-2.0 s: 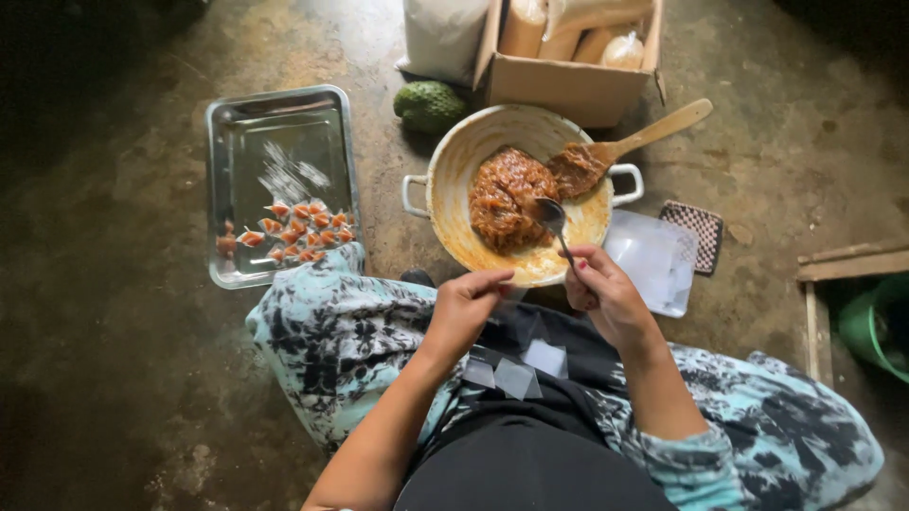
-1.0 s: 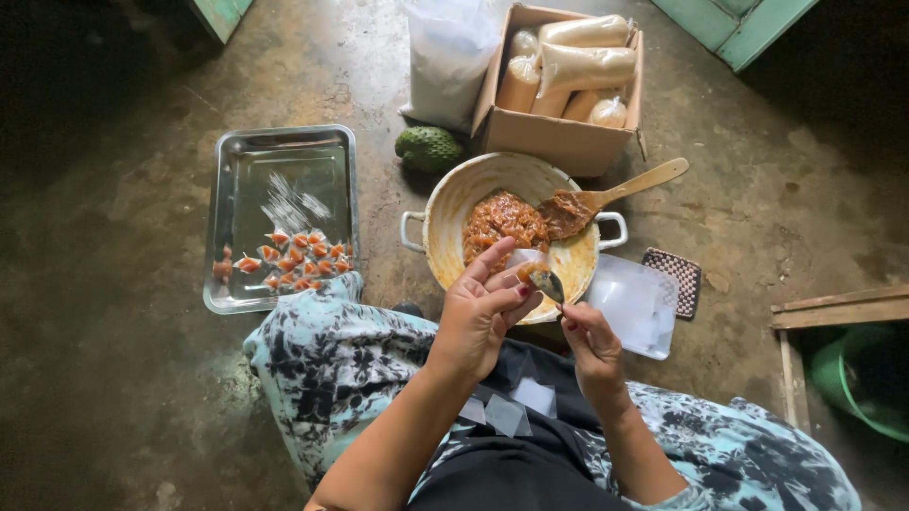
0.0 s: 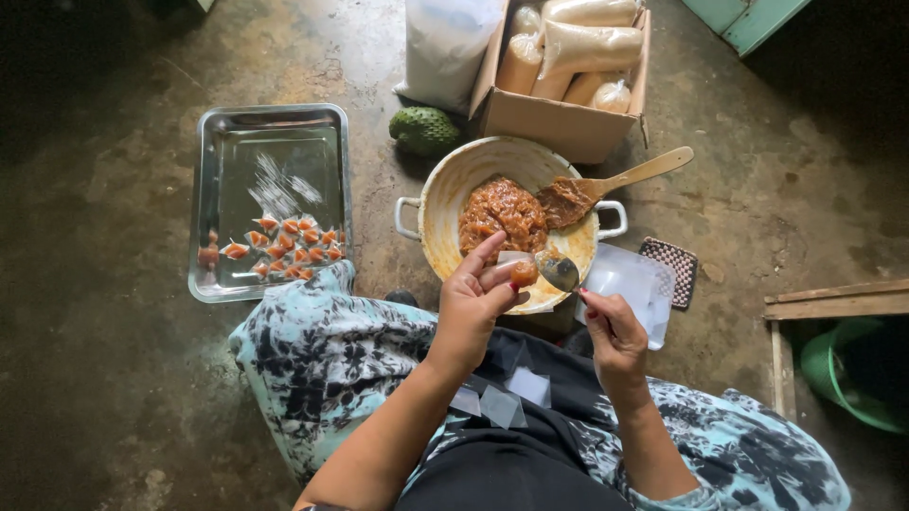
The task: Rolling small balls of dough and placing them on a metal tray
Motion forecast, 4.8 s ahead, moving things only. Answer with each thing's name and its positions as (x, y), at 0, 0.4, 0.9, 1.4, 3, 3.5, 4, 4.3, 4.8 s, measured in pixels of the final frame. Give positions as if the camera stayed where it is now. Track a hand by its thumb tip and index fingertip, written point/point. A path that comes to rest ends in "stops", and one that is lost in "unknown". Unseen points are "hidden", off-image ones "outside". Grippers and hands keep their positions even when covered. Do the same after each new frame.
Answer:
metal spoon: (577, 288) (577, 279) (572, 290) hidden (556, 306) stops
clear plastic wrapper with dough ball: (521, 270) (529, 282) (521, 266) (499, 254) (484, 250) (506, 257) (522, 280) (527, 288) (539, 288)
left hand: (517, 287)/(501, 234) (524, 299)/(514, 240) (514, 285)/(499, 230) (496, 271)/(472, 220) (473, 265)/(446, 211) (485, 263)/(479, 234) (497, 267)/(505, 260) (505, 274)/(515, 271) (540, 302)/(542, 267)
right hand: (584, 306)/(581, 288) (586, 297)/(580, 279) (582, 315)/(577, 295) (568, 291)/(567, 289) unknown

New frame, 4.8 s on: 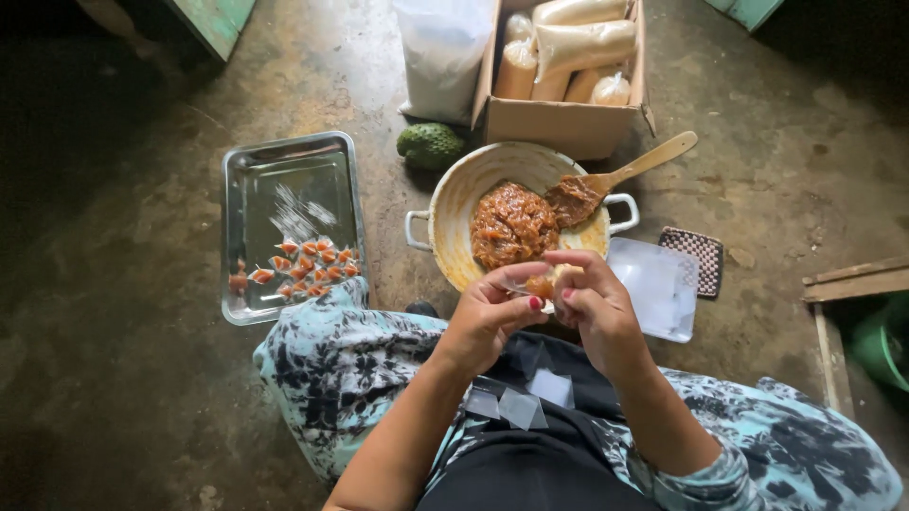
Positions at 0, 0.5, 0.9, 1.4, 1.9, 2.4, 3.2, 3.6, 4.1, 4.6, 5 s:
clear plastic wrapper with dough ball: (538, 287) (562, 287) (582, 293) (592, 303) (585, 306) (571, 312) (567, 292) (571, 287) (574, 296) (577, 302) (565, 305)
left hand: (541, 301)/(542, 266) (563, 295)/(564, 266) (576, 297)/(579, 270) (576, 306)/(584, 278) (587, 322)/(590, 291) (559, 295)/(572, 273) (554, 283)/(561, 274) (556, 278)/(563, 267) (566, 308)/(568, 292) (572, 314)/(571, 302) (549, 300)/(545, 270)
right hand: (568, 296)/(550, 252) (589, 306)/(596, 298) (614, 305)/(621, 301) (616, 297)/(578, 246) (605, 297)/(588, 254) (592, 300)/(586, 304) (584, 313)/(589, 273) (583, 301)/(582, 271) (589, 317)/(588, 304) (590, 316)/(587, 311) (593, 297)/(576, 293)

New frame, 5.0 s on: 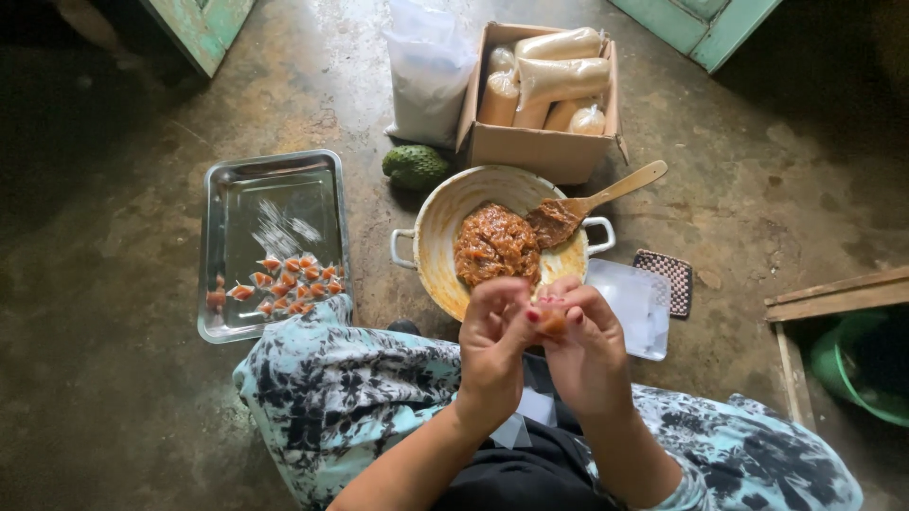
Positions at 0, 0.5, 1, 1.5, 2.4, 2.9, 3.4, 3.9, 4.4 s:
clear plastic wrapper with dough ball: (551, 322) (559, 316) (558, 315) (539, 290) (550, 304) (554, 310) (550, 306) (277, 265) (279, 252)
left hand: (536, 317)/(531, 288) (555, 326)/(553, 314) (554, 327)/(552, 319) (527, 291)/(530, 277) (532, 299)/(535, 284) (552, 323)/(550, 312) (546, 319)/(542, 310) (253, 261)/(256, 251) (208, 254)/(225, 268)
right hand: (577, 314)/(561, 310) (572, 324)/(565, 320) (583, 323)/(559, 316) (547, 296)/(549, 276) (566, 310)/(555, 291) (563, 319)/(560, 316) (556, 316)/(555, 313) (566, 313)/(561, 303) (543, 366)/(540, 354)

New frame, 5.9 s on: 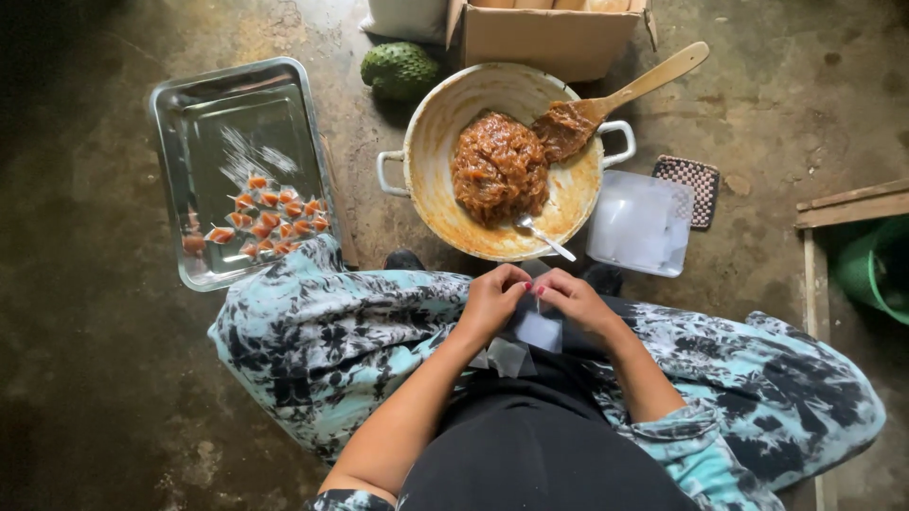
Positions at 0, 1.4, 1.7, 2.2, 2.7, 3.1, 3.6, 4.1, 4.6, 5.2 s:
metal spoon: (545, 238) (544, 238) (528, 223) (516, 217) (515, 222) (512, 219) (514, 225) stops
clear plastic wrapper with dough ball: (530, 295) (491, 276) (402, 258) (409, 236) (419, 240) stops
left hand: (527, 286)/(530, 281) (472, 257)/(476, 257) (385, 226)/(392, 226) (383, 221)/(387, 213) (398, 224)/(403, 215) (399, 226)/(405, 217) (397, 225)/(404, 217) (400, 224)/(406, 216) (402, 224)/(407, 216) (409, 226)/(402, 201)
right hand: (538, 291)/(540, 299) (554, 263)/(566, 250) (546, 243)/(545, 234) (527, 227)/(524, 232) (528, 225)/(524, 230) (528, 227)/(521, 230) (537, 231)/(524, 233) (539, 230)/(524, 230) (546, 228)/(532, 226) (539, 229)/(526, 231)

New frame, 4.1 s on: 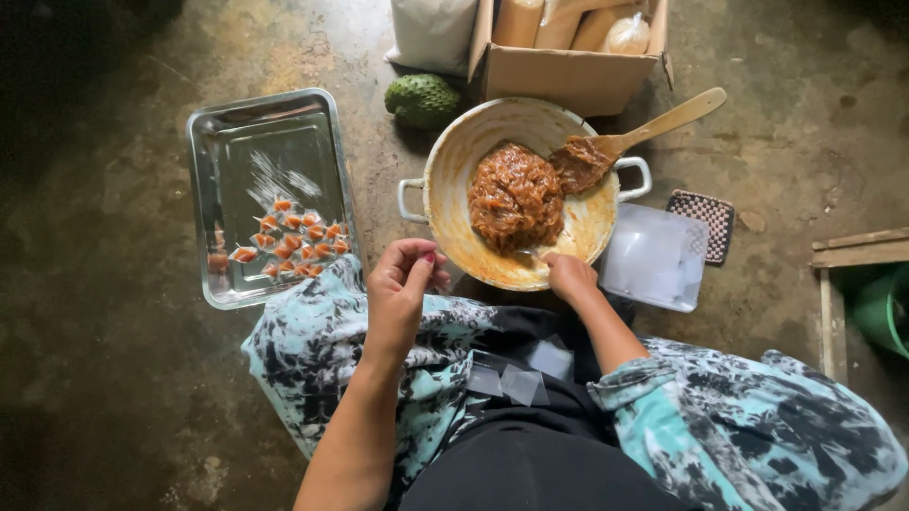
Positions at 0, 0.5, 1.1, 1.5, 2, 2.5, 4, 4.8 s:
metal spoon: (531, 254) (541, 252) (536, 256) (538, 253) (552, 244) (543, 249) (559, 229) (534, 261)
clear plastic wrapper with dough ball: (447, 273) (449, 273) (447, 273) (444, 270) (435, 270) (438, 271) (480, 245) (494, 236)
left hand: (427, 255)/(433, 247) (429, 254)/(434, 247) (436, 257)/(431, 233) (428, 258)/(439, 243) (421, 259)/(430, 237) (426, 260)/(435, 237) (471, 252)/(467, 218) (493, 261)/(474, 215)
right hand: (555, 258)/(540, 256) (562, 256)/(547, 253) (555, 257)/(541, 258) (558, 260)/(543, 258) (559, 258)/(555, 256) (560, 260)/(548, 258) (586, 263)/(570, 243) (551, 291)/(541, 271)

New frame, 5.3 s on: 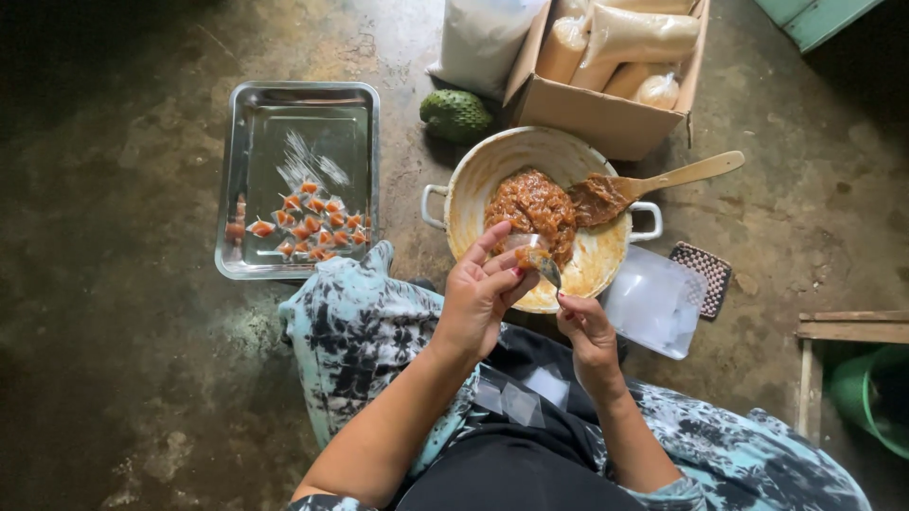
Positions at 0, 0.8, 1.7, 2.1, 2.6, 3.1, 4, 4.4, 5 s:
metal spoon: (555, 284) (574, 279) (563, 293) (584, 311) hidden hidden hidden hidden hidden
clear plastic wrapper with dough ball: (525, 253) (519, 256) (528, 259) (533, 271) (537, 282) (555, 277) (621, 314) (630, 346) (616, 362)
left hand: (521, 273)/(508, 226) (514, 270)/(497, 225) (507, 270)/(504, 228) (515, 289)/(516, 236) (517, 276)/(527, 241) (541, 294)/(547, 248) (615, 312)/(612, 281) (615, 352)/(619, 320) (603, 366)/(609, 336)
right hand: (563, 314)/(561, 294) (590, 298)/(585, 280) (570, 302)/(572, 297) (557, 262)/(546, 249) (560, 285)/(542, 267) (579, 285)/(559, 256) (642, 323)/(650, 325) (658, 352)/(648, 301) (658, 369)/(586, 276)

